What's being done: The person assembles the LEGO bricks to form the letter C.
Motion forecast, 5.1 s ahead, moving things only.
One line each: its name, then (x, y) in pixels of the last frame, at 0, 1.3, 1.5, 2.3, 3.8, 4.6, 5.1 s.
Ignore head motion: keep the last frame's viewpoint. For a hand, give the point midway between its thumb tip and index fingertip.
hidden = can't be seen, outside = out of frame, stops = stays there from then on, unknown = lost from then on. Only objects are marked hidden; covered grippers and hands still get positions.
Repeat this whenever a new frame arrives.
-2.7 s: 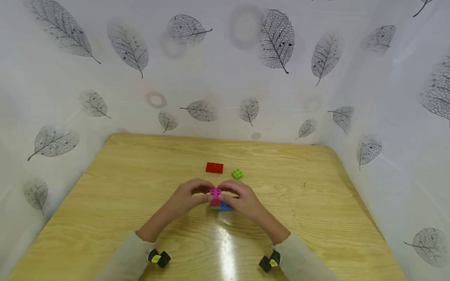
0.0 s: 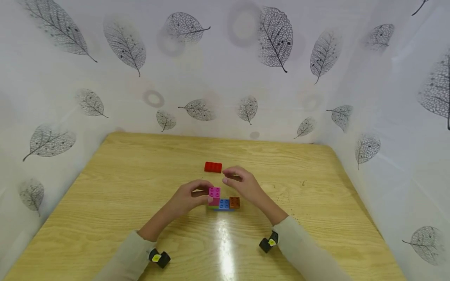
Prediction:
red rectangular LEGO brick: (213, 167) (213, 167) (213, 167) (213, 166) (227, 185) (225, 190) (226, 190)
right hand: (223, 176) (213, 167) (213, 167) (214, 167) (228, 187) (227, 194) (227, 195)

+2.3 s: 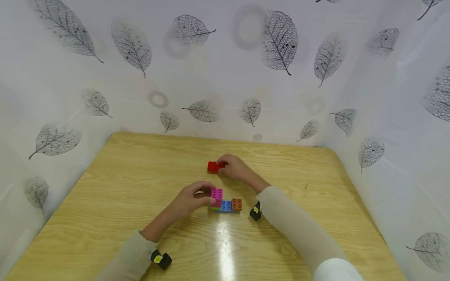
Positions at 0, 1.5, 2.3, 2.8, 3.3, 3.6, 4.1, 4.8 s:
red rectangular LEGO brick: (216, 167) (230, 186) (228, 191) stops
right hand: (217, 168) (231, 189) (230, 196) stops

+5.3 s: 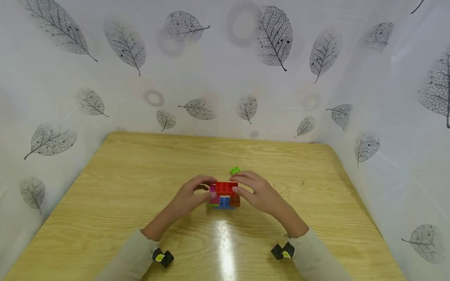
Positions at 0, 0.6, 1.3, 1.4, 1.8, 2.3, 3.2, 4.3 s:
lime green square LEGO brick: (236, 171) (236, 171) (235, 172) (235, 171) (236, 173) (236, 176) (240, 192) (238, 193)
right hand: (231, 187) (241, 173) (236, 173) (236, 173) (236, 175) (236, 176) (241, 198) (239, 198)

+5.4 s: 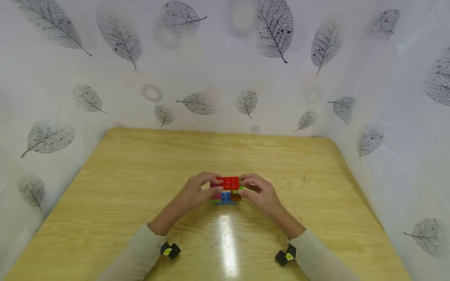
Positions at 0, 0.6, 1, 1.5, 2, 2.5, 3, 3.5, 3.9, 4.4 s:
red rectangular LEGO brick: (228, 183) (228, 183) (228, 183) (228, 183) (228, 183) (227, 185) (227, 172) (225, 163) (226, 165) (226, 168)
lime green square LEGO brick: (238, 188) (239, 189) (238, 189) (238, 189) (239, 189) (238, 189) (238, 180) (235, 171) stops
left hand: (220, 191) (220, 191) (219, 190) (221, 189) (212, 188) (211, 192) (212, 179) (213, 169) stops
right hand: (240, 190) (240, 192) (240, 192) (239, 193) (243, 191) (242, 193) (240, 180) (238, 169) stops

